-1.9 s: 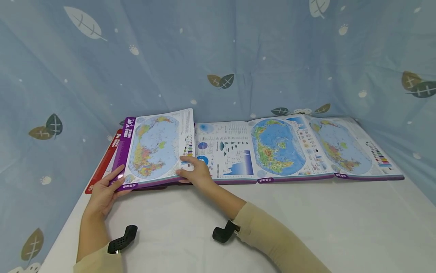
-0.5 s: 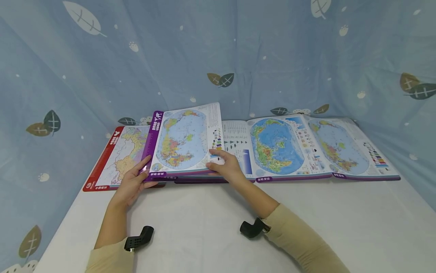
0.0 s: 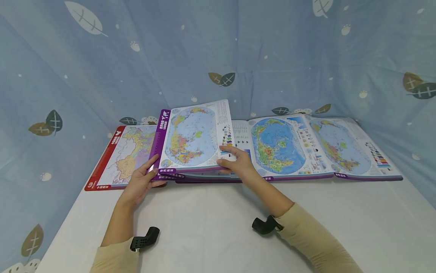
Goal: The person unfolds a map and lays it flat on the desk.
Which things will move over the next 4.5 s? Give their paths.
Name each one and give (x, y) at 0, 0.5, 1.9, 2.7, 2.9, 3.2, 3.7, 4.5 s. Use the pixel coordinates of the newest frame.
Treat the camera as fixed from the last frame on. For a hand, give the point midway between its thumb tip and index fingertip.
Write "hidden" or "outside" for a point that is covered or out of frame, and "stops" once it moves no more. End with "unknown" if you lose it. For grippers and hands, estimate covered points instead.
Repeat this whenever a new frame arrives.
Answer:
purple-edged folding world map: (194, 140) (204, 139) (226, 136) (241, 132) (246, 131) (250, 131) (256, 129) (265, 131)
left hand: (155, 162) (165, 161) (180, 166) stops
right hand: (217, 154) (227, 155) (257, 144) (282, 136) (290, 134) (300, 131) (319, 127) (348, 123)

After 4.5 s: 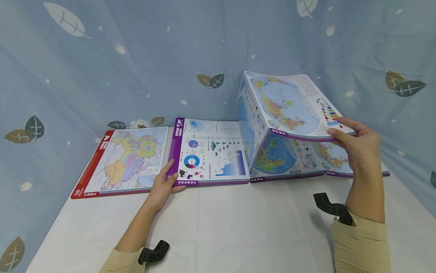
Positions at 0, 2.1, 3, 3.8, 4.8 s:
purple-edged folding world map: (255, 131) (279, 138) (279, 144) (278, 147) (278, 148)
right hand: (335, 121) (391, 143) (379, 162) stops

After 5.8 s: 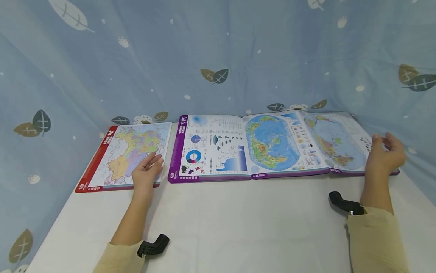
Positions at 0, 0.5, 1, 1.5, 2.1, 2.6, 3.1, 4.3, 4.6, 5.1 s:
left hand: (154, 156) (128, 150) (99, 151) (84, 162) (76, 177) (78, 182) (79, 181) (83, 182) (83, 181) (76, 180)
right hand: (387, 133) (374, 119) (350, 111) (326, 113) (298, 121) (242, 143) (194, 155) (145, 175) (144, 170) (139, 169)

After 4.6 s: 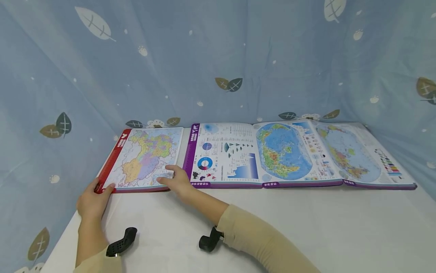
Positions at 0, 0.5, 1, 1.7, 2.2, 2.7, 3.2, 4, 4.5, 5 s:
red-edged folding China map: (142, 159) (142, 156) (143, 156) (143, 153) (147, 151) (151, 151) (161, 145) (183, 139) (201, 140) (216, 144)
left hand: (98, 182) (91, 180) (91, 180) (94, 178) (104, 174) (111, 172) (118, 166) (140, 158) (161, 160) (177, 164)
right hand: (157, 173) (153, 172) (156, 169) (162, 169) (167, 166) (173, 165) (182, 161) (208, 156) (229, 156) (244, 159)

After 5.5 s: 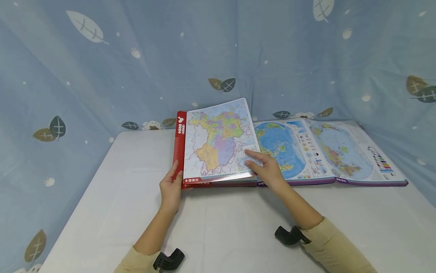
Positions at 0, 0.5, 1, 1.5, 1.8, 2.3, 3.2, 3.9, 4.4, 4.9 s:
red-edged folding China map: (217, 143) (227, 136) (243, 133) (238, 136) (241, 137) (251, 137) (267, 141) (273, 147) (272, 151) (270, 153)
left hand: (176, 166) (176, 166) (177, 166) (167, 170) stops
right hand: (244, 156) (264, 141) (289, 131) (298, 128) (309, 127) (332, 129) (368, 137) (372, 151) (366, 160) (364, 160)

